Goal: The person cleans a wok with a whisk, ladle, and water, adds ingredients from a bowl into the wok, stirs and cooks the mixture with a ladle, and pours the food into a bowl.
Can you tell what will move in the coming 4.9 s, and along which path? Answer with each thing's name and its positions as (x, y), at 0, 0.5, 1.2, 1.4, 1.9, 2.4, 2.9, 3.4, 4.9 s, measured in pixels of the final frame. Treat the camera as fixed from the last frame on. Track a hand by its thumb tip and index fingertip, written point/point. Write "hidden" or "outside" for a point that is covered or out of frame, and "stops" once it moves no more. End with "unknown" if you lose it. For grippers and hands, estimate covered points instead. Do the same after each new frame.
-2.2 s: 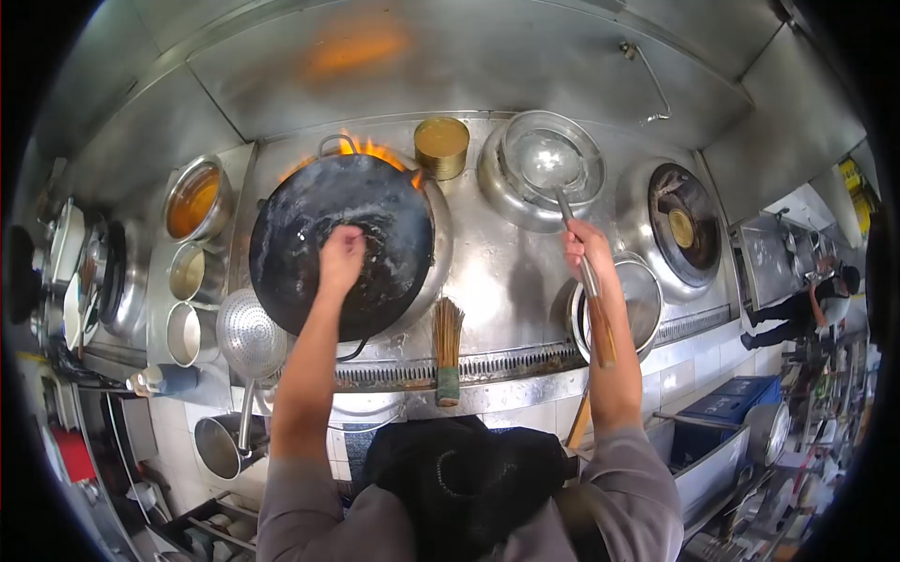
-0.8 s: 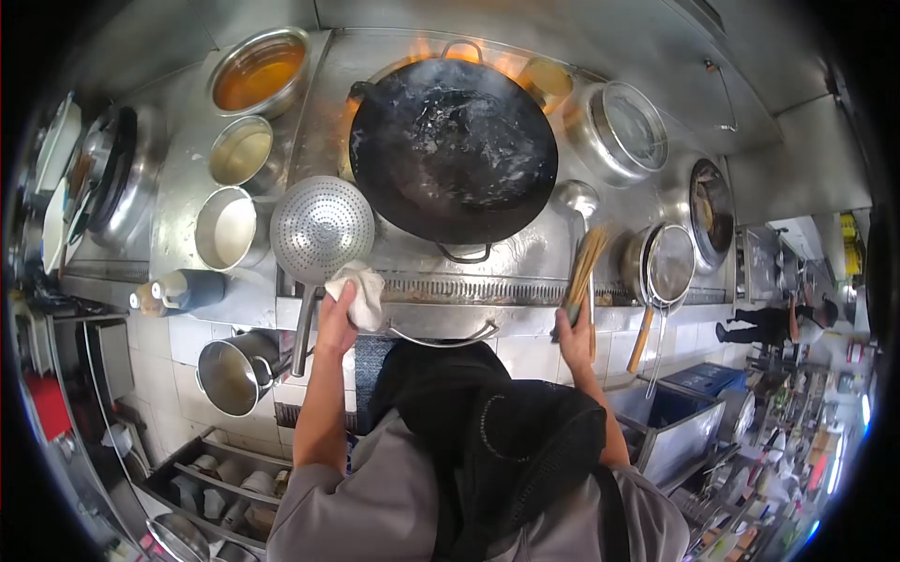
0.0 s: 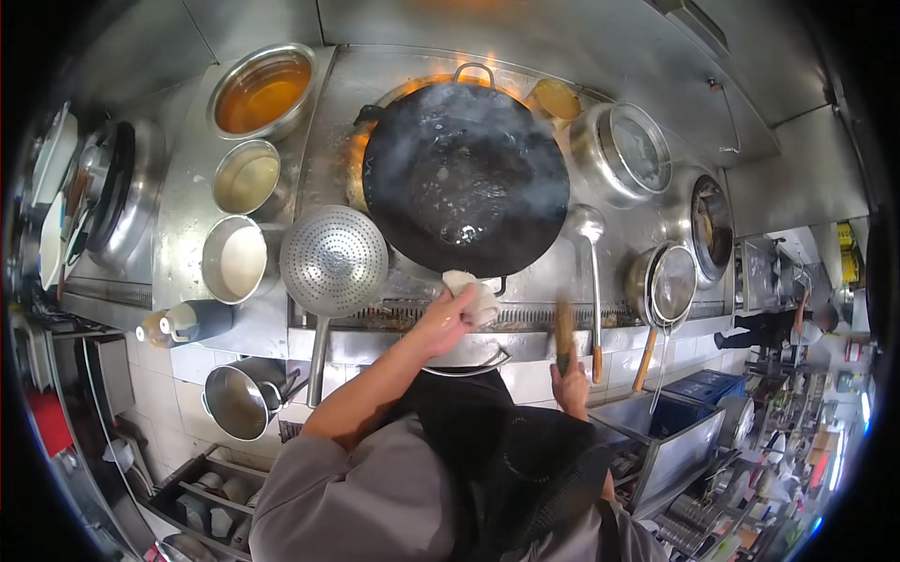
bamboo wok whisk: (564, 334) (459, 193) (448, 196) (494, 208) (496, 204) (525, 200) (419, 217) (413, 145) (477, 159)
left hand: (468, 285)/(479, 282) (473, 286)/(470, 282) (466, 282)/(469, 282) (465, 283)/(467, 281) (465, 287)/(463, 272) (465, 291)/(465, 285) (466, 288)/(459, 276) (465, 291)/(456, 275) (453, 282)/(451, 276)
right hand: (558, 361)/(588, 336) (477, 214)/(478, 192) (470, 228)/(474, 202) (513, 240)/(516, 214) (514, 218)/(514, 200) (536, 234)/(542, 201) (450, 248)/(445, 217) (424, 186)/(433, 168) (480, 197)/(492, 184)

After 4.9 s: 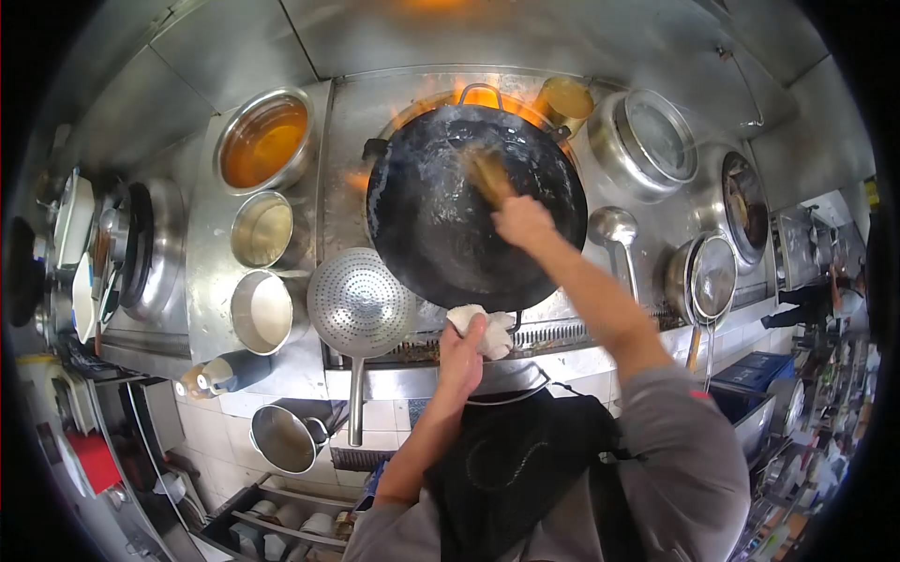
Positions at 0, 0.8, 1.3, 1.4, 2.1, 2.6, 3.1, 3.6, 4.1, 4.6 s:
black wok: (477, 208) (480, 209) (486, 211) (484, 215) (484, 229) (537, 202) (559, 196) (487, 200) stops
bamboo wok whisk: (491, 180) (489, 267) (597, 339) (615, 350) (617, 346) (641, 245) (557, 303) (626, 273) (584, 326) (584, 326)
white cloth: (484, 330) (483, 330) (493, 339) (498, 346) (518, 366) (566, 372) (536, 358) (481, 326) (425, 350) (403, 387)
left hand: (480, 317)/(478, 309) (482, 318)/(482, 311) (497, 324)/(492, 315) (499, 331)/(493, 323) (513, 354)/(505, 350) (560, 359)/(535, 348) (533, 353)/(517, 334) (484, 318)/(467, 304) (419, 332)/(418, 324) (409, 386)/(377, 369)
right hand: (500, 220)/(511, 203) (525, 299)/(514, 264) (594, 377)/(624, 347) (620, 389)/(632, 363) (621, 390)/(634, 364) (672, 303)/(655, 263) (599, 353)/(613, 301) (621, 317)/(643, 292) (631, 336)/(647, 316) (639, 319)/(647, 305)

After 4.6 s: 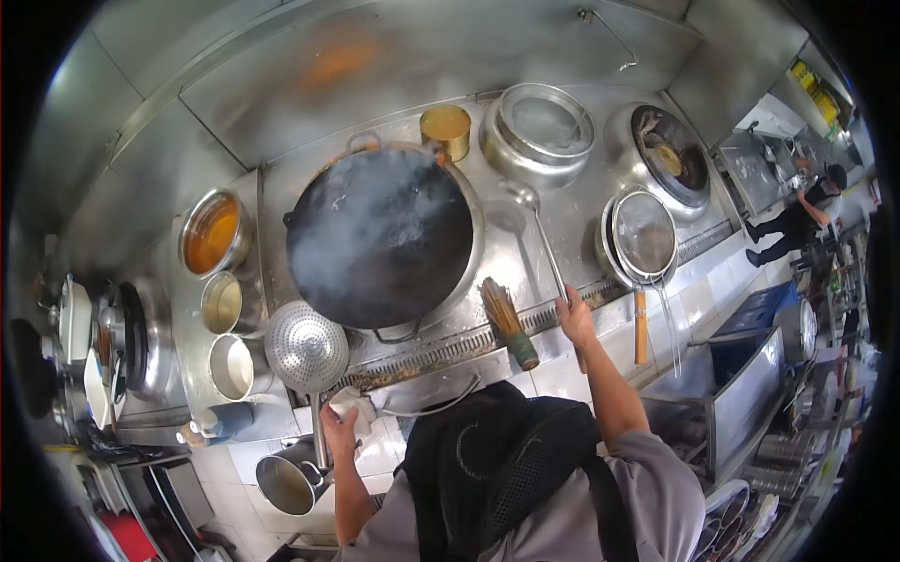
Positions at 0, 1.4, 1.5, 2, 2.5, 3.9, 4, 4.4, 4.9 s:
long steel ladle with wooden grip: (548, 256) (485, 220) (476, 213) (580, 158) (580, 162) (575, 163) (576, 165) (533, 193) (528, 224)
left hand: (355, 409)/(330, 400) (441, 315)/(435, 319) (440, 315)/(434, 319) (438, 315)/(433, 317) (439, 316)/(433, 320) (436, 320)/(433, 314) (435, 320)/(433, 315) (434, 320)/(430, 318) (441, 322)/(437, 319)
right hand: (559, 300)/(566, 285) (522, 244)/(513, 245) (517, 245)/(508, 230) (587, 173)/(591, 167) (603, 164)/(606, 171) (582, 183)/(582, 178) (591, 180)/(588, 179) (570, 213)/(564, 212) (554, 279)/(554, 249)

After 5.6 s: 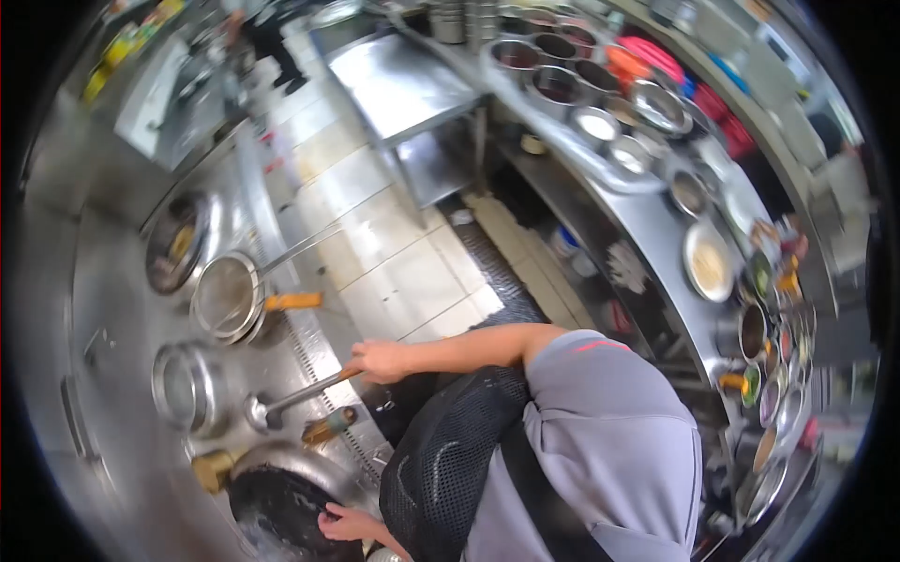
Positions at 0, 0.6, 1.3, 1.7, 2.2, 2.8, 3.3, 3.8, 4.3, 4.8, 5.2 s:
long steel ladle with wooden grip: (302, 393) (306, 390) (306, 390) (306, 390) (306, 390) (281, 389) (190, 367) (188, 360) (236, 369) (234, 360) (237, 381)
large steel mixing bowl: (658, 107) (658, 107) (659, 111) (673, 100) (429, 296) (294, 470) (249, 412) (237, 403) (237, 414) (196, 410) (203, 487)
left hand: (323, 506)/(324, 514) (397, 397)/(393, 404) (506, 279)/(499, 277) (520, 266)/(511, 267) (448, 357)/(422, 353) (325, 500)/(320, 505) (261, 428)/(264, 436) (250, 415)/(252, 424) (254, 429)/(249, 437) (212, 434)/(208, 433) (239, 504)/(233, 509)
right hand: (370, 378)/(353, 365) (685, 152)/(683, 154) (669, 139)/(673, 126) (690, 123)/(685, 123) (484, 249)/(472, 251) (314, 390)/(291, 380) (191, 375)/(194, 370) (178, 357)/(183, 356) (235, 345)/(218, 352) (248, 338)/(239, 338) (270, 357)/(251, 358)

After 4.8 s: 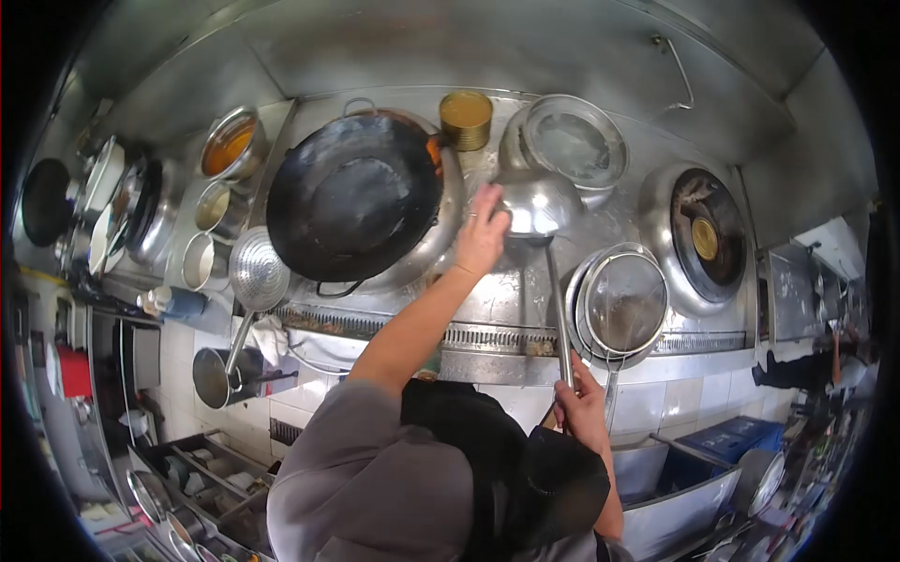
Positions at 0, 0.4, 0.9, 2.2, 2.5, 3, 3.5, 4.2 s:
long steel ladle with wooden grip: (557, 295) (533, 282) (489, 316) (475, 323) (475, 323) (475, 323) (496, 314) (431, 239)
large steel mixing bowl: (534, 205) (431, 167) (243, 273) hidden (255, 272) stops
small steel bowl: hidden hidden hidden outside outside (325, 350) (308, 179) (283, 178)
chopped mixed ingredients: hidden hidden hidden outside (420, 559) (350, 333) (336, 214) (335, 215)
left hand: (494, 215)/(496, 214) (383, 216)/(378, 210) (238, 310)/(229, 303) outside outside/(406, 555) (306, 361)/(312, 336) (303, 195)/(303, 185) (291, 198)/(289, 192)
right hand: (556, 387)/(567, 356) (520, 394)/(538, 360) (464, 400)/(473, 371) outside outside (440, 417)/(466, 404) (471, 406)/(485, 378) (466, 308)/(456, 270)

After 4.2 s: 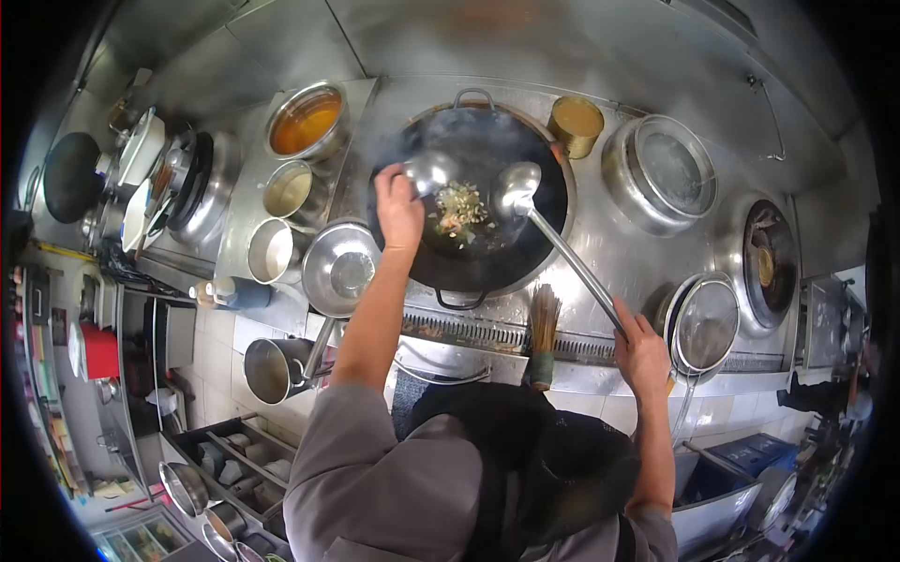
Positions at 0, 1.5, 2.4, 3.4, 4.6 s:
long steel ladle with wooden grip: (570, 257) (506, 205) hidden (531, 228) (515, 219)
small steel bowl: (426, 174) (323, 371) hidden hidden hidden
chopped mixed ingredients: (460, 212) (460, 212) (460, 212) (455, 238) (459, 216)
left hand: (421, 196)/(423, 189) (323, 397)/(317, 390) unknown
right hand: (620, 335)/(618, 299) (537, 265)/(532, 237) unknown

